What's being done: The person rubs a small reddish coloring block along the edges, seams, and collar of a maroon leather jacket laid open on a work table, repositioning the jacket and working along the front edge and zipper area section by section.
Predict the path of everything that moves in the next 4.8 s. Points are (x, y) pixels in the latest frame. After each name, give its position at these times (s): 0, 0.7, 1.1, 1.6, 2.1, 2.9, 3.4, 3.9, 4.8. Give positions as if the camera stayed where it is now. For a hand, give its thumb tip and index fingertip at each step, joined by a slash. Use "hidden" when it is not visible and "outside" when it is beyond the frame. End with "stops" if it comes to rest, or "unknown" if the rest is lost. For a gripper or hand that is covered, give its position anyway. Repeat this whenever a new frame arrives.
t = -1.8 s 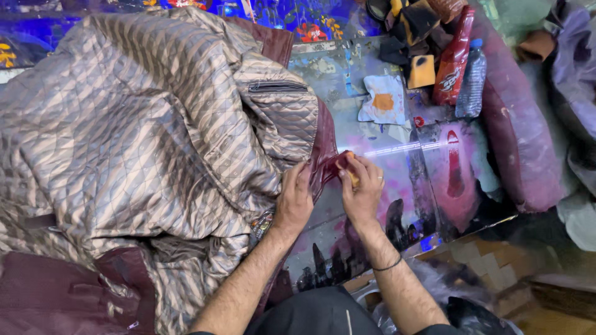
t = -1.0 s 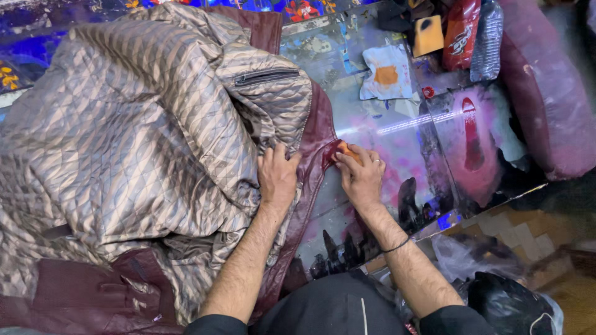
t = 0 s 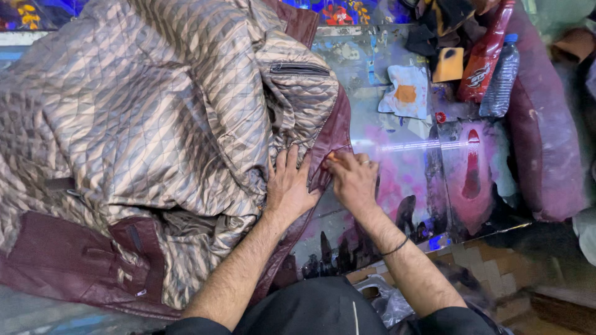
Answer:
orange sponge soaked in red dye: (331, 158) (321, 173) (320, 178) (337, 173) (324, 167) (336, 157) (352, 140) (362, 146) (345, 177)
left hand: (318, 196)/(307, 154) (318, 196)/(310, 153) (316, 200)/(308, 156) (300, 190)/(299, 178) (300, 195)/(295, 178) (295, 195)/(296, 180) (293, 193)/(296, 178) (296, 173)/(305, 160) (296, 189)/(311, 174)
right hand: (336, 167)/(331, 160) (334, 182)/(322, 174) (336, 189)/(320, 180) (337, 187)/(339, 176) (325, 179)/(321, 172) (333, 169)/(330, 161) (348, 151)/(347, 145) (360, 158)/(363, 150) (343, 191)/(347, 180)

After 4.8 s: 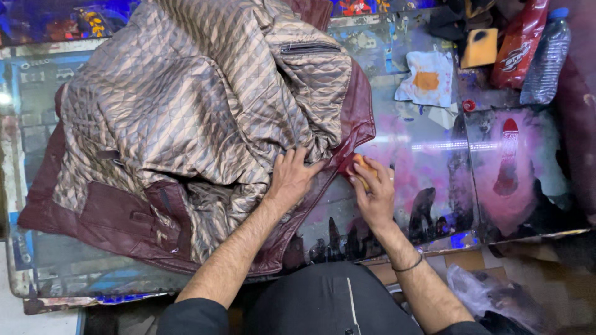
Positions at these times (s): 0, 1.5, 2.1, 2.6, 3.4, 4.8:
maroon leather jacket with striped lining: (205, 135) (207, 128) (211, 127) (210, 130) (210, 129) (240, 102)
orange sponge soaked in red dye: (357, 164) (337, 182) (310, 193) (316, 180) (299, 204) (500, 177)
left hand: (309, 175)/(325, 161) (305, 177)/(319, 162) (294, 186)/(308, 169) (287, 182)/(308, 166) (287, 185)/(306, 168) (314, 148)/(319, 135)
right hand: (354, 179)/(358, 166) (340, 197)/(337, 185) (321, 198)/(316, 188) (313, 200)/(310, 190) (312, 216)/(301, 205) (502, 177)/(502, 171)

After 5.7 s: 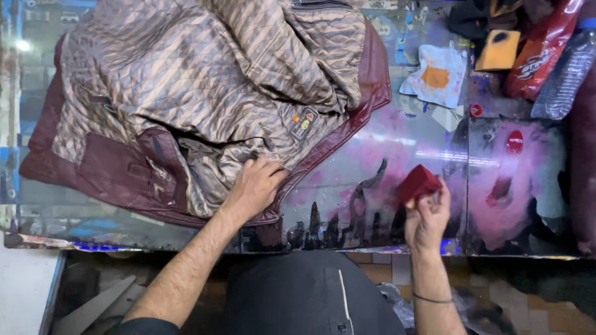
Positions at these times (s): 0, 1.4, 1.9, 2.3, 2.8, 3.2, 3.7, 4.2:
maroon leather jacket with striped lining: (210, 98) (209, 109) (206, 111) (198, 111) (194, 109) (191, 106) (200, 106) (202, 107)
orange sponge soaked in red dye: (419, 185) (328, 197) (325, 212) (290, 195) (300, 183) (326, 191) (302, 175) (292, 180)
left hand: (274, 185)/(285, 174) (276, 205)/(287, 191) (275, 216)/(282, 178) (278, 222)/(279, 174) (278, 223)/(281, 178) (276, 198)/(289, 179) (270, 188)/(284, 167) (270, 189)/(281, 159)
right hand: (424, 201)/(438, 178) (341, 201)/(318, 184) (329, 214)/(336, 196) (295, 204)/(287, 192) (298, 198)/(297, 186) (321, 199)/(330, 185) (299, 191)/(296, 179) (293, 195)/(289, 183)

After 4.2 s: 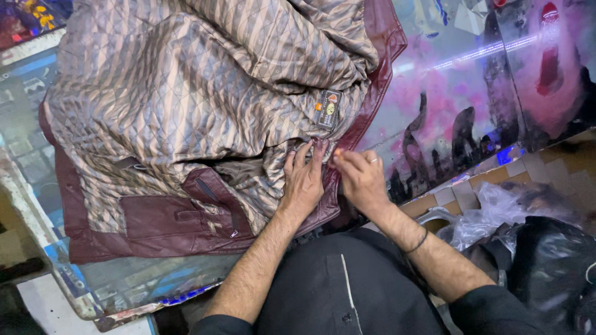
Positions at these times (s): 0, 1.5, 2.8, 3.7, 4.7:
maroon leather jacket with striped lining: (214, 121) (209, 120) (203, 111) (209, 111) (222, 101)
orange sponge soaked in red dye: (337, 154) (325, 194) (344, 160) (341, 159) (535, 64)
left hand: (314, 173)/(317, 140) (317, 160)/(327, 137) (316, 160)/(326, 135) (306, 159)/(308, 134) (309, 165)/(313, 146)
right hand: (344, 169)/(337, 160) (335, 207)/(323, 196) (342, 179)/(334, 171) (345, 171)/(338, 160) (513, 76)/(544, 58)

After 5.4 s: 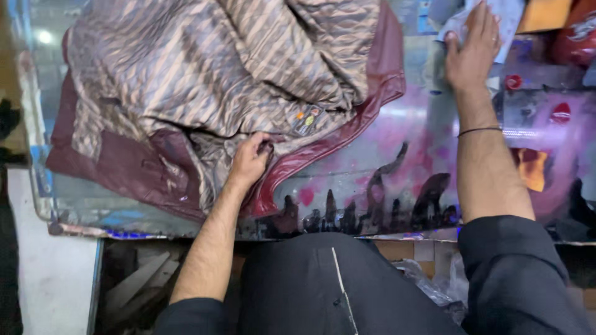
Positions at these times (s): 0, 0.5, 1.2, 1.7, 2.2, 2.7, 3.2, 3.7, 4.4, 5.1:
maroon leather jacket with striped lining: (223, 93) (218, 97) (217, 97) (207, 92) (205, 88) (217, 72) (242, 38) (264, 27) (257, 71) (260, 111)
pale blue cloth with orange stain: (484, 26) (363, 161) (319, 200) (414, 151) (470, 37) (469, 29) (470, 26) (476, 17) stops
left hand: (270, 147)/(271, 140) (276, 134)/(280, 126) (276, 140)/(280, 134) (271, 145)/(277, 138) (281, 168)/(288, 157) (331, 87)/(320, 102) outside/(357, 5) (356, 2)/outside (174, 171)/(157, 175) (195, 249)/(181, 246)
right hand: (449, 28)/outside (341, 184)/(341, 158) (321, 234)/(302, 215) (404, 145)/(413, 145) (463, 22)/(461, 12) (467, 30)/(478, 15) (478, 28)/(482, 18) (467, 24)/(479, 18) (350, 154)/(353, 133) (340, 194)/(340, 159)

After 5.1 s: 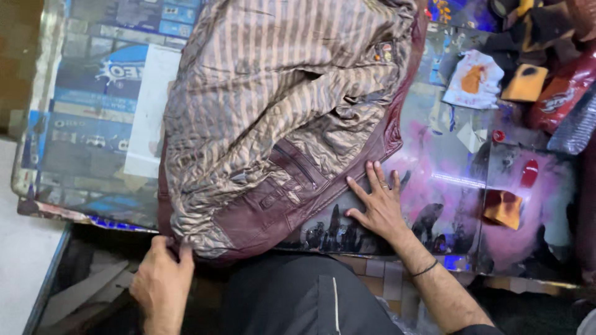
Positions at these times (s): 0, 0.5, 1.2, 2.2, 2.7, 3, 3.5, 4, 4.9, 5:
maroon leather jacket with striped lining: (284, 121) (291, 101) (291, 87) (289, 83) (296, 64) (291, 63) (278, 92) (272, 102) (271, 111) (271, 112)
orange sponge soaked in red dye: (503, 208) (503, 208) (503, 208) (503, 208) (506, 205) (545, 199) (503, 194) (376, 113) (365, 130) (368, 108)
left hand: (190, 248)/(174, 244) (390, 209)/(411, 201) (368, 138)/(382, 123) (348, 107)/(361, 102) (346, 130)/(351, 111) (346, 130)/(352, 112) (350, 129)/(356, 110) (353, 129)/(360, 104) stops
right hand: (344, 212)/(349, 178) (331, 214)/(330, 184) (334, 181)/(351, 159) (313, 189)/(338, 158) (479, 198)/(514, 194) (538, 193)/(561, 185) (512, 190)/(522, 184) (379, 121)/(375, 111) (375, 137)/(368, 131) (374, 120)/(368, 112)

